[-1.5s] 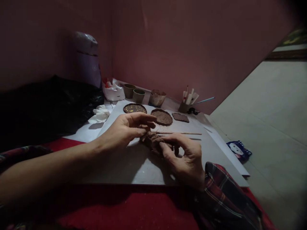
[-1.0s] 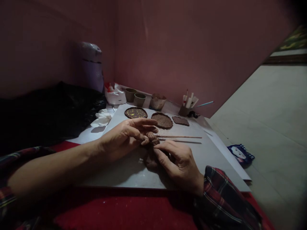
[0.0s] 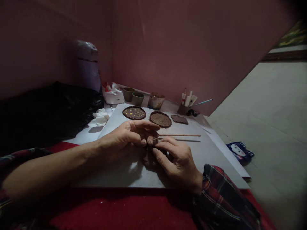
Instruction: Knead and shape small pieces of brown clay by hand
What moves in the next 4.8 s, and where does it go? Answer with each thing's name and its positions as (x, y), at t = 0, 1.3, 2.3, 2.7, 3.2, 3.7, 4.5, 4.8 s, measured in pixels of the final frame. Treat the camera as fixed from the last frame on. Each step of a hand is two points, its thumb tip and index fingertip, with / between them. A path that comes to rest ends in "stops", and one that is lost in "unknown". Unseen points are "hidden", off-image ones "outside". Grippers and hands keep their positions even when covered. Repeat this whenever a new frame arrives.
small brown clay figure: (150, 157) (150, 153) (152, 148) (154, 145) (154, 147) hidden hidden hidden
left hand: (146, 146)/(160, 129) (150, 126)/(151, 133) (156, 133)/(156, 133) (155, 134)/(157, 136) (152, 139)/(158, 143) (155, 141)/(164, 140) (151, 146)/(165, 139) (154, 149)/(168, 142)
right hand: (155, 150)/(149, 149) (157, 147)/(152, 143) (158, 145)/(155, 143) (161, 143)/(158, 142) (160, 145)/(157, 147) (162, 145)/(159, 147) (163, 142)/(159, 143) (164, 145)/(160, 140)

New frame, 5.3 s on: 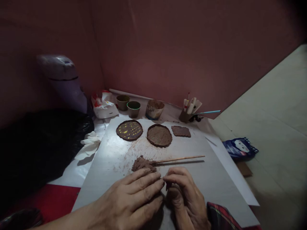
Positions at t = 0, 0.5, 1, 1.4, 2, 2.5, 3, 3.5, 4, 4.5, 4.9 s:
left hand: (152, 211)/(174, 204) (154, 216)/(168, 209) (157, 215)/(165, 203) (157, 225)/(168, 218) (159, 220)/(168, 220) (161, 223)/(167, 223) outside/(169, 225) outside/(169, 227) (163, 224)/(164, 222) (163, 229)/outside (163, 226)/outside
right hand: (172, 186)/(164, 181) (165, 185)/(161, 183) (162, 182)/(159, 183) (163, 190)/(156, 190) (163, 186)/(158, 194) (163, 185)/(160, 196) (163, 184)/(159, 194) (162, 185)/(158, 193) (162, 187)/(156, 193) stops

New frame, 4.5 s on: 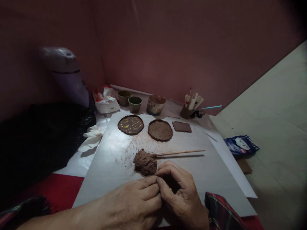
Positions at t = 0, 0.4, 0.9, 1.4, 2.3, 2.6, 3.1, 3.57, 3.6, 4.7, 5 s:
small brown clay figure: (160, 217) (162, 217) hidden hidden hidden hidden (151, 218) (150, 217) (150, 217) (157, 216) (156, 215)
left hand: (163, 214)/(163, 217) (163, 212)/(163, 217) (164, 210)/(165, 211) (162, 210)/(172, 195) (159, 208)/(171, 192) (160, 208)/(172, 194) (162, 215)/(169, 196) (163, 218)/(168, 194) (163, 218)/(168, 194) (161, 208)/(166, 198) (162, 208)/(168, 198)
right hand: (160, 178)/(158, 184) (161, 178)/(158, 183) (161, 176)/(158, 184) (171, 169)/(161, 172) (166, 170)/(158, 172) (164, 172)/(159, 176) (163, 173)/(158, 173) (165, 172)/(157, 169) (164, 173)/(157, 169) (160, 174)/(154, 174) (159, 181)/(154, 170)

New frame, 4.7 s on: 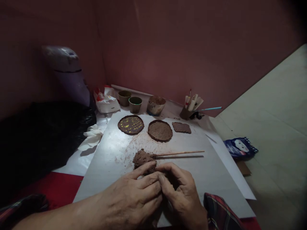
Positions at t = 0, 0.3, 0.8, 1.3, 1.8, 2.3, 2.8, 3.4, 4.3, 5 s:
small brown clay figure: (156, 216) (155, 215) (156, 215) (155, 211) (156, 203) (155, 204) (156, 201) (160, 193) (159, 191) (154, 187)
left hand: (160, 208)/(166, 198) (161, 208)/(168, 198) (160, 205)/(166, 198) (160, 209)/(171, 191) (152, 196)/(168, 185) (154, 197)/(168, 184) (153, 200)/(169, 186) (151, 192)/(168, 180) (151, 192)/(168, 175) (143, 177)/(148, 183)
right hand: (160, 174)/(154, 173) (158, 181)/(154, 170) (158, 180)/(154, 171) (165, 174)/(162, 164) (165, 169)/(162, 164) (165, 171)/(162, 163) (167, 171)/(162, 163) (169, 173)/(164, 162) (167, 173)/(164, 161) (165, 172)/(165, 161)

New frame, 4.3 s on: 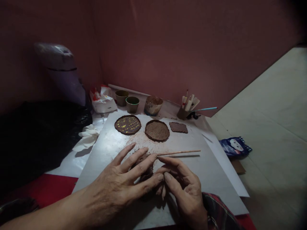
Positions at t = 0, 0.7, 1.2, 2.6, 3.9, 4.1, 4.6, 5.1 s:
small brown clay figure: (154, 190) (150, 187) (150, 187) (138, 183) (139, 189) (135, 188) (139, 189) (140, 190)
left hand: (147, 192)/(164, 175) (138, 177)/(143, 183) (138, 179)/(139, 189) (134, 173)/(138, 184) (141, 178)/(141, 181) (140, 176)/(143, 180) (144, 179)/(144, 179) (146, 180)/(146, 181)
right hand: (163, 172)/(160, 160) (160, 172)/(161, 161) (160, 171)/(156, 173) (153, 201)/(138, 186) (149, 206)/(135, 193) (151, 207)/(136, 192) (153, 206)/(139, 190) (154, 205)/(141, 189)

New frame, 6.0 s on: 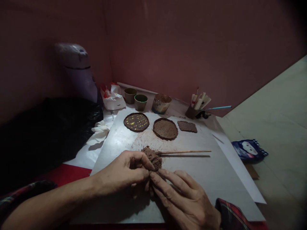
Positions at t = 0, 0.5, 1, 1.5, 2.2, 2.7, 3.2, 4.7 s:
small brown clay figure: (146, 186) (145, 184) (150, 181) (151, 179) (150, 181) stops
left hand: (153, 175)/(151, 173) (151, 176)/(150, 174) (150, 177)/(147, 176) (150, 176)/(147, 175) (150, 180)/(148, 176) (155, 168)/(157, 173) (156, 178)/(153, 180) (154, 175)/(152, 179)
right hand: (164, 201)/(151, 188) (165, 204)/(151, 191) (163, 205)/(151, 194) (162, 204)/(152, 195) (162, 206)/(151, 197) (166, 205)/(149, 191) (161, 205)/(148, 196) (162, 206)/(148, 194)

